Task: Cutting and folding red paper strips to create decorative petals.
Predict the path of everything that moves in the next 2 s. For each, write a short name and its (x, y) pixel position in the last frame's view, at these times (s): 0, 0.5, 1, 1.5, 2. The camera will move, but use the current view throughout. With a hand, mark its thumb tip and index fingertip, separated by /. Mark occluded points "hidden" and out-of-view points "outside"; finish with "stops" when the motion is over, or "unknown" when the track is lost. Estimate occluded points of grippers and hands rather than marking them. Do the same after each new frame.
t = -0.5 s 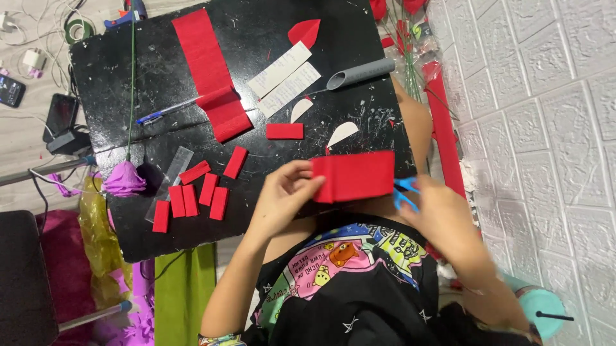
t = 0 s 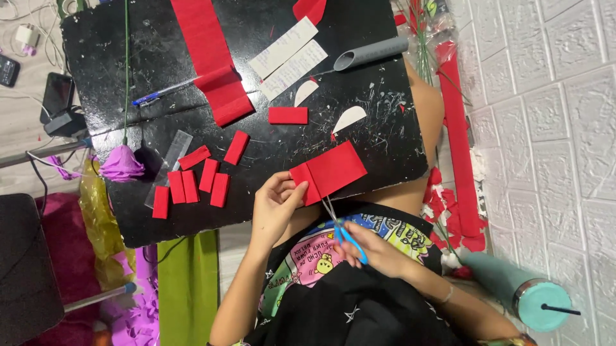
blue-handled scissors: (339, 226) (329, 218) (328, 218) (325, 214) (324, 213)
right hand: (345, 242)/(339, 241) (327, 229)/(329, 230) (324, 232)/(334, 235) (321, 226)/(325, 228) (317, 224)/(323, 228)

